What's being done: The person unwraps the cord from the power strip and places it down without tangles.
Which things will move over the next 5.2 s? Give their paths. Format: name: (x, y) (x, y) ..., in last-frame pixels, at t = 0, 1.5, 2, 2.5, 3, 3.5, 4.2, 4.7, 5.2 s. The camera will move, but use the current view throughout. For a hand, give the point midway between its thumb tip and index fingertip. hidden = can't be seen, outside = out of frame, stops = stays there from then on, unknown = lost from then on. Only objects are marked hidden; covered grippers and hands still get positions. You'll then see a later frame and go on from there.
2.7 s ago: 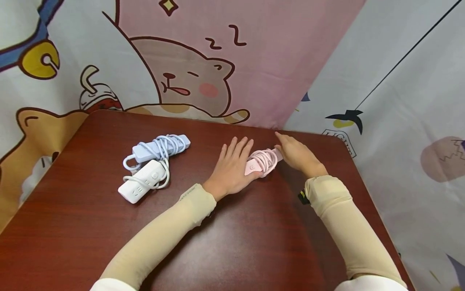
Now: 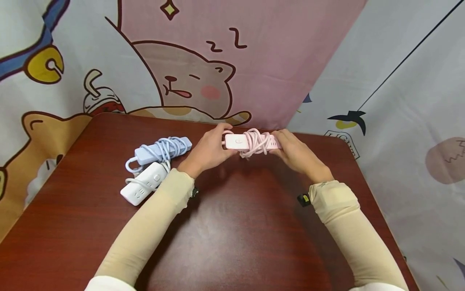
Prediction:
pink power strip with cord: (253, 142) (240, 129) (239, 132) (239, 132) (240, 134) (237, 132) (230, 124) (229, 121) (226, 118)
left hand: (238, 140) (224, 124) (222, 126) (222, 127) (223, 129) (221, 127) (213, 123) (211, 121) (206, 119)
right hand: (275, 145) (265, 130) (259, 125) (256, 126) (256, 123) (256, 119) (254, 131) (252, 143) (257, 146)

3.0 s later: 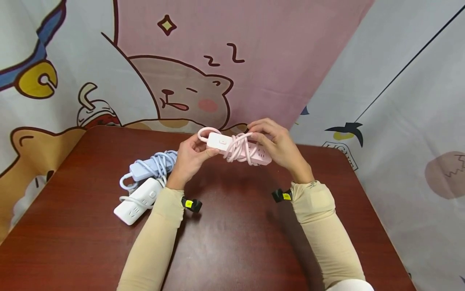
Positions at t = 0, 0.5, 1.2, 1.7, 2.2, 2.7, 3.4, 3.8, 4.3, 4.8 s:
pink power strip with cord: (239, 148) (236, 146) (229, 138) (228, 135) (224, 132) (223, 134) (227, 138) (229, 141) (232, 144) (233, 145)
left hand: (221, 142) (219, 140) (211, 136) (209, 134) (204, 131) (202, 132) (206, 133) (211, 134) (213, 136) (214, 137)
right hand: (255, 136) (255, 132) (253, 144) (251, 156) (256, 159) (262, 158) (272, 152) (275, 149) (281, 144) (285, 140)

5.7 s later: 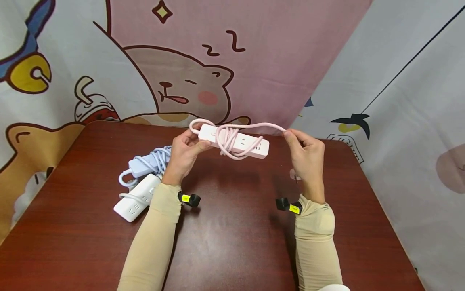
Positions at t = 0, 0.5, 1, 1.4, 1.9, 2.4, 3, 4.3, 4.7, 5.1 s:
pink power strip with cord: (233, 141) (232, 140) (232, 139) (230, 137) (228, 134) (226, 130) (220, 125) (215, 122) (217, 124) (218, 128)
left hand: (215, 133) (213, 133) (212, 133) (211, 132) (208, 129) (205, 128) (198, 124) (192, 121) (195, 122) (196, 125)
right hand: (290, 131) (288, 130) (291, 131) (291, 132) (289, 133) (284, 142) (291, 148) (298, 166) (300, 171) (298, 170)

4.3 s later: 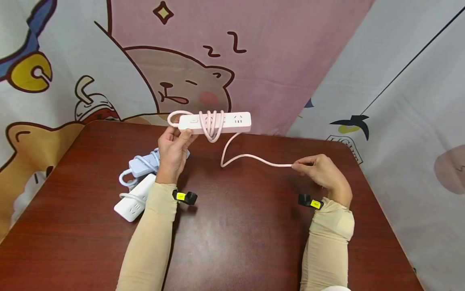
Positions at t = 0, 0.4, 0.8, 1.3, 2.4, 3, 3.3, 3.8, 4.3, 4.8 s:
pink power strip with cord: (215, 123) (217, 125) (218, 128) (219, 129) (222, 134) (222, 134) (221, 133) (219, 131) (217, 128) (214, 126)
left hand: (193, 121) (196, 123) (197, 126) (198, 126) (202, 129) (202, 128) (201, 129) (199, 129) (197, 127) (194, 125)
right hand: (298, 167) (299, 172) (298, 171) (285, 140) (239, 128) (238, 126) (240, 125) (241, 127) (243, 141) (247, 148)

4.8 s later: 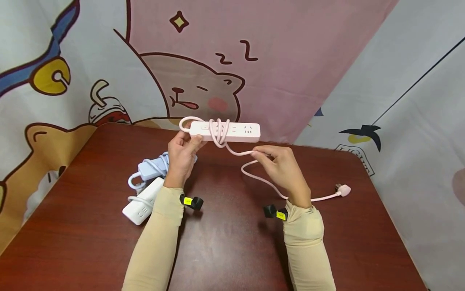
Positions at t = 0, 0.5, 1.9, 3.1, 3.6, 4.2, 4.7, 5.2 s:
pink power strip with cord: (225, 131) (225, 132) (235, 145) (227, 134) (226, 133) (225, 131) (218, 127) (216, 126)
left hand: (204, 129) (205, 129) (214, 135) (206, 130) (205, 130) (204, 128) (197, 124) (194, 123)
right hand: (257, 154) (267, 151) (288, 136) (285, 148) (283, 152) (275, 149) (279, 159) (278, 164)

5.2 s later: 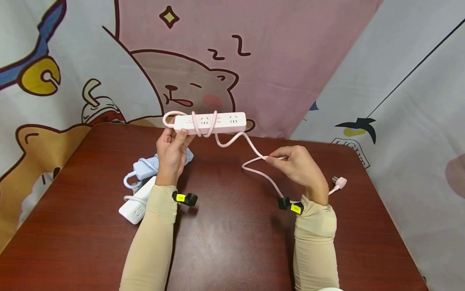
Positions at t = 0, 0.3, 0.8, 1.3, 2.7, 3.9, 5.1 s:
pink power strip with cord: (210, 123) (210, 123) (216, 129) (218, 131) (212, 128) stops
left hand: (188, 121) (188, 121) (193, 123) (197, 125) (192, 124) (187, 122) (189, 121)
right hand: (273, 160) (274, 157) (279, 149) (285, 140) (288, 141) (284, 160) (291, 154)

